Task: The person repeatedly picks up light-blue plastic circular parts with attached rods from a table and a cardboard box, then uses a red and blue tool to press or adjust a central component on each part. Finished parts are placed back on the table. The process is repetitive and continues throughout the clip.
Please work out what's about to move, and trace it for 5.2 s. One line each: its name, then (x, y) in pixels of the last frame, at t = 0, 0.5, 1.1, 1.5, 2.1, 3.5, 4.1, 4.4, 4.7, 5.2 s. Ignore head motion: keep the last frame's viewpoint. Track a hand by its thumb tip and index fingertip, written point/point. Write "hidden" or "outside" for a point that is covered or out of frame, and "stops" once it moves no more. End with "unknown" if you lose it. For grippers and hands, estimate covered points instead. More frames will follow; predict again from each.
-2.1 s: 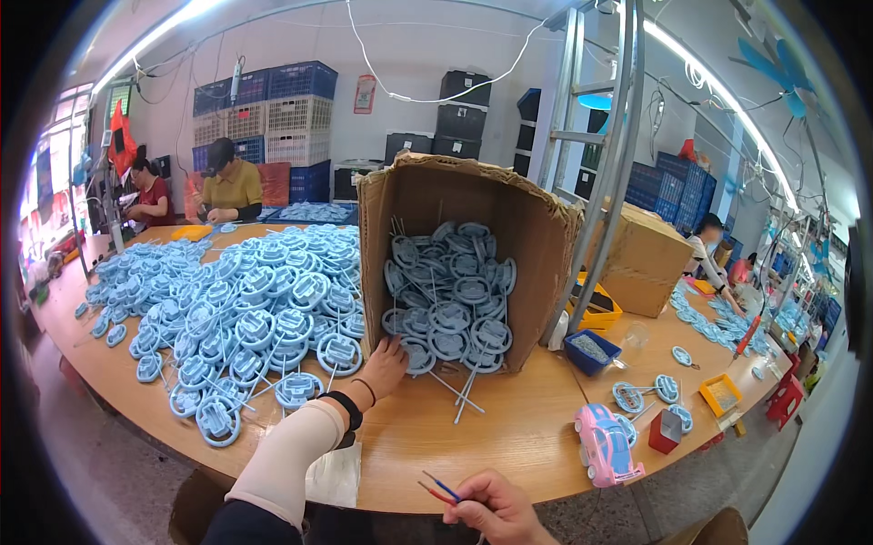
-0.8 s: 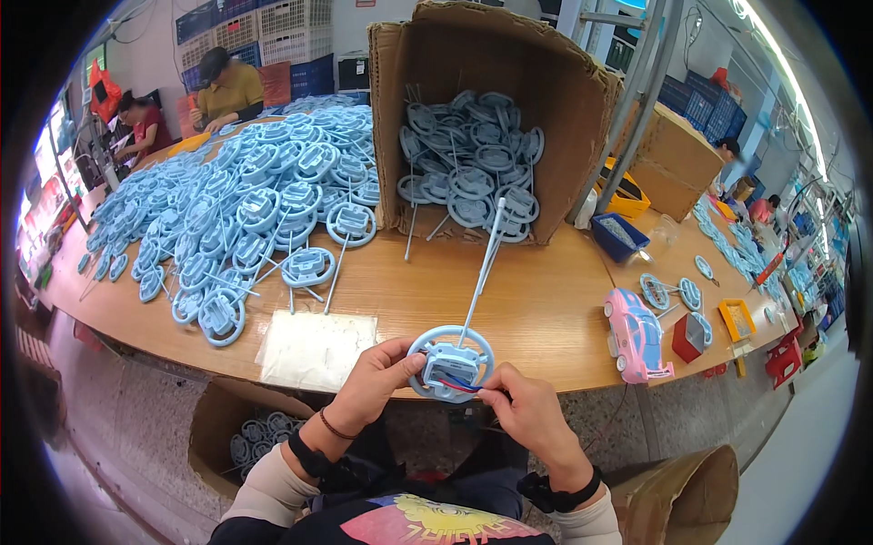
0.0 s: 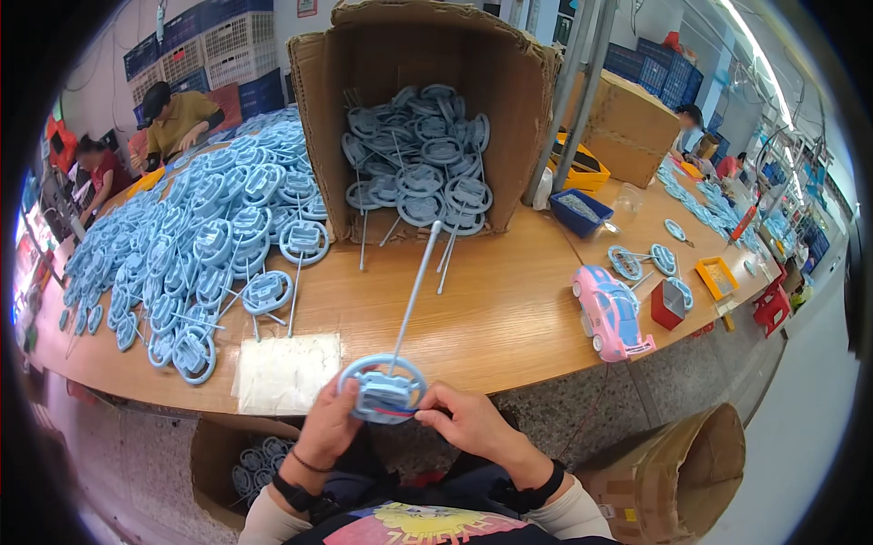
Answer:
red and blue test probes: (401, 411) (468, 337) (480, 365) (473, 371) (470, 369) (482, 340) (451, 378) (430, 381) (435, 386) (409, 400)
light-blue toy steering wheel with rod: (382, 390) (232, 493) hidden hidden hidden hidden hidden hidden hidden hidden
light-blue toy steering wheel with rod: hidden hidden hidden (463, 183) (463, 225) (452, 353) (419, 358) (417, 354) (424, 362) (395, 377)
left hand: (350, 376)/(374, 368) (191, 447)/(185, 421) (486, 188)/(478, 157) (445, 212)/(452, 185) (438, 210)/(471, 197) (444, 378)/(446, 337) (380, 349)/(391, 342) (379, 349)/(388, 336) (388, 356)/(399, 346) (365, 366)/(396, 363)
right hand: (421, 418)/(425, 409) (476, 352)/(480, 347) (483, 377)/(487, 366) (482, 381)/(483, 372) (481, 379)/(481, 370) (466, 356)/(470, 336) (466, 386)/(473, 375) (458, 384)/(463, 379) (458, 389)/(464, 384) (431, 407)/(435, 399)

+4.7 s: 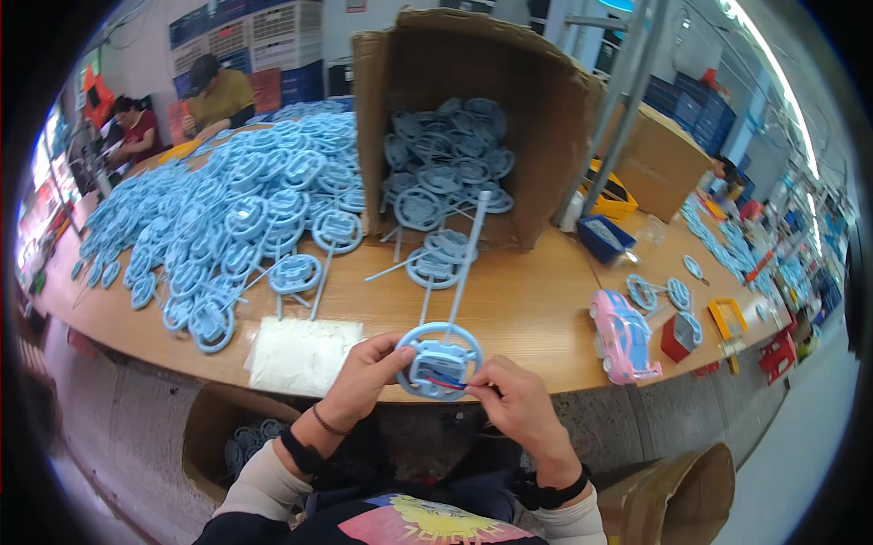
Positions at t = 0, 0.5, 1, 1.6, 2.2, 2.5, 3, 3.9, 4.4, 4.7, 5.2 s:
red and blue test probes: (450, 383) (423, 394) (479, 351) (492, 343) (485, 346) (469, 355) (446, 374) (434, 387) (447, 384) (446, 382) (437, 392)
light-blue toy steering wheel with rod: (439, 361) (409, 372) (214, 454) hidden hidden hidden hidden hidden hidden hidden hidden
light-blue toy steering wheel with rod: (450, 248) (450, 248) (450, 248) (449, 247) (450, 359) (440, 358) (432, 354) (425, 368) (433, 363) (434, 362) (427, 369)
left hand: (409, 349)/(419, 341) (385, 355)/(414, 357) (209, 418)/(211, 401) (460, 267)/(459, 248) (418, 351)/(430, 327) (413, 346)/(426, 343) (406, 344)/(416, 334) (393, 352)/(417, 350) (403, 348)/(425, 347) (406, 348)/(428, 346) (397, 355)/(427, 357)
right hand: (472, 388)/(479, 383) (443, 403)/(448, 396) (485, 368)/(489, 362) (499, 359)/(501, 354) (487, 365)/(488, 360) (474, 376)/(478, 367) (470, 383)/(472, 377) (458, 398)/(461, 392) (466, 395)/(470, 388) (468, 394)/(470, 390) (461, 402)/(462, 397)

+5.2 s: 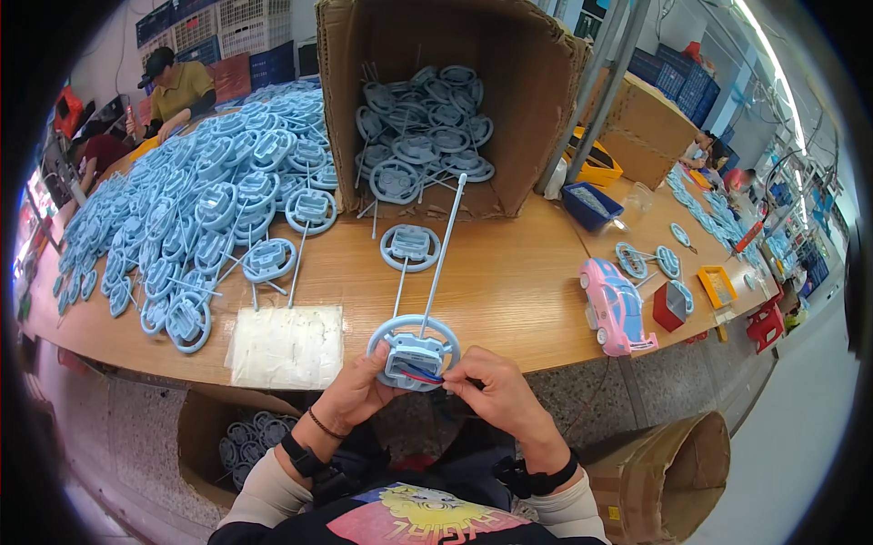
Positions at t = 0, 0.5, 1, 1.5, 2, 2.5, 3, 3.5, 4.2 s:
red and blue test probes: (426, 376) (429, 369) (419, 379) (420, 385) (427, 386) (441, 370) (462, 340) (423, 376) (440, 359)
light-blue toy steering wheel with rod: (413, 353) (417, 346) (414, 360) (416, 364) (424, 365) (241, 410) hidden hidden hidden
light-blue toy steering wheel with rod: (411, 247) (411, 247) (411, 247) (411, 247) (411, 247) (411, 247) (411, 247) (404, 256) (409, 337)
left hand: (380, 340)/(413, 339) (383, 336)/(401, 327) (388, 356)/(398, 348) (389, 356)/(403, 349) (396, 355)/(409, 350) (228, 405)/(234, 390) (397, 281)/(406, 239) (423, 236)/(410, 236) (383, 319)/(397, 317)
right hand: (452, 385)/(453, 380) (444, 376)/(459, 347) (431, 391)/(428, 362) (432, 395)/(426, 364) (439, 398)/(433, 365) (445, 387)/(448, 383) (467, 358)/(458, 352) (438, 386)/(439, 363) (456, 368)/(474, 311)

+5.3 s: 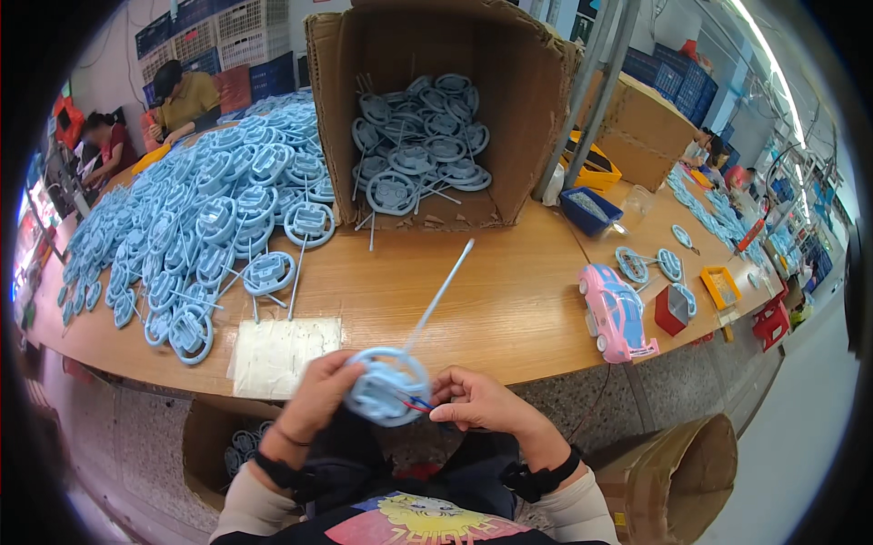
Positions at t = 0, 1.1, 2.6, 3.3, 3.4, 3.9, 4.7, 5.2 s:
red and blue test probes: (421, 405) (452, 345) (439, 347) (425, 365) (424, 366) (427, 372) (405, 399) (399, 304)
light-blue toy steering wheel with rod: hidden hidden hidden (412, 342) (414, 345) (420, 354) (401, 380) (212, 485)
light-blue toy steering wheel with rod: hidden hidden (392, 286) (383, 284) (383, 284) (383, 284) (383, 284) (369, 289)
left hand: (357, 368)/(367, 364) (392, 227)/(378, 209) (265, 257)/(277, 242) (383, 335)/(391, 321) (383, 337)/(391, 323) (391, 344)/(400, 328) (366, 372)/(378, 367) (206, 481)/(204, 472)
right hand: (436, 409)/(437, 396) (463, 356)/(463, 358) (450, 359)/(449, 361) (441, 378)/(460, 314) (442, 379)/(459, 316) (441, 383)/(440, 344) (419, 409)/(415, 391) (390, 319)/(394, 309)

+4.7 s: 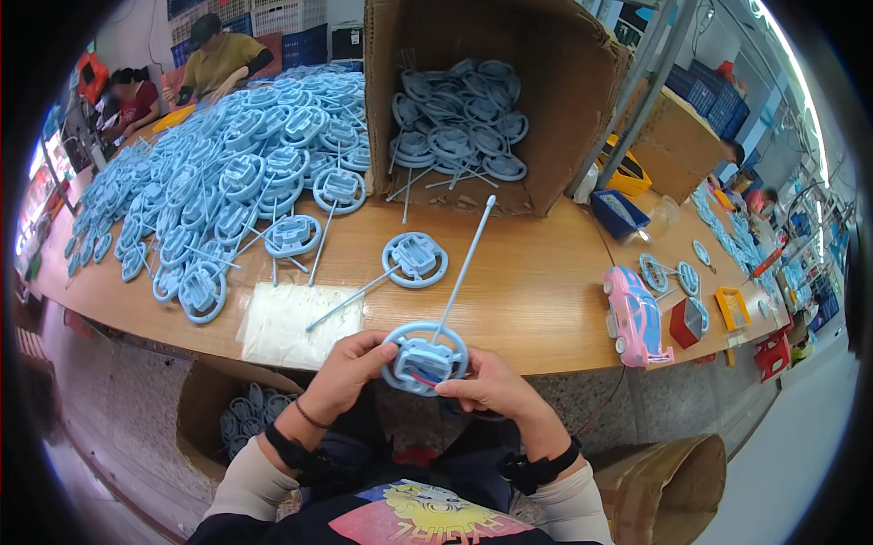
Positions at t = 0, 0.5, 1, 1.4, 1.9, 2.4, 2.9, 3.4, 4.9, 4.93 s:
red and blue test probes: (426, 379) (429, 281) (435, 274) (506, 315) (516, 341) (529, 327) (499, 310) (436, 363) (422, 373) (421, 373)
light-blue toy steering wheel with rod: (424, 358) (207, 449) hidden hidden hidden hidden hidden hidden hidden hidden
light-blue toy steering wheel with rod: (415, 259) (402, 261) (408, 291) (420, 314) (433, 356) (450, 348) (411, 320) (387, 314) (411, 349) (410, 348)
left hand: (389, 347)/(401, 343) (201, 445)/(200, 435) (354, 397)/(359, 361) (419, 341)/(422, 301) (434, 379)/(447, 334) (462, 370)/(450, 330) (406, 326)/(413, 309) (385, 327)/(384, 299) (379, 332)/(418, 329) (376, 332)/(416, 328)
right hand: (440, 390)/(436, 372) (419, 295)/(423, 286) (418, 290)/(429, 290) (467, 324)/(470, 318) (451, 366)/(468, 344) (462, 349)/(480, 331) (475, 335)/(490, 311) (456, 370)/(459, 365) (446, 378)/(462, 371) (445, 378)/(461, 371)

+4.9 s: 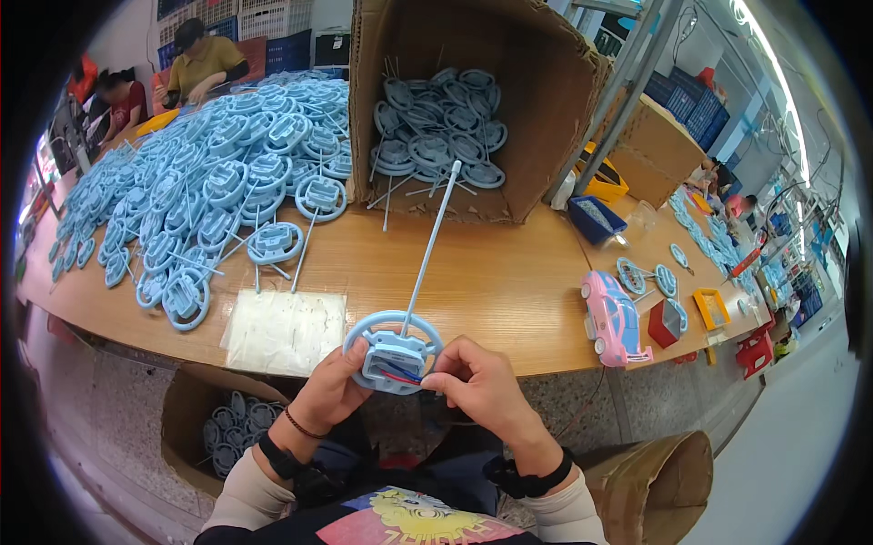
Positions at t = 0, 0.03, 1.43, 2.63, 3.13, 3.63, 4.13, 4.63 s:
red and blue test probes: (404, 376) (403, 376) (492, 325) (501, 316) (514, 309) (544, 327) (472, 384) (522, 392)
light-blue toy steering wheel with rod: hidden hidden hidden (500, 271) (503, 273) (537, 137) (445, 417) (455, 394)
light-blue toy steering wheel with rod: hidden hidden (484, 173) (487, 206) stops
left hand: (360, 337)/(398, 333) (358, 337)/(396, 332) (454, 147)/(444, 142) (460, 235)/(471, 215) (480, 284)/(521, 262) (521, 163)/(519, 161) (421, 420)/(428, 405) (305, 365)/(319, 328)
right hand: (428, 381)/(443, 373) (426, 380)/(441, 373) (501, 348)/(500, 341) (506, 342)/(508, 335) (520, 338)/(516, 331) (530, 354)/(534, 340) (471, 400)/(466, 384) (498, 394)/(492, 392)

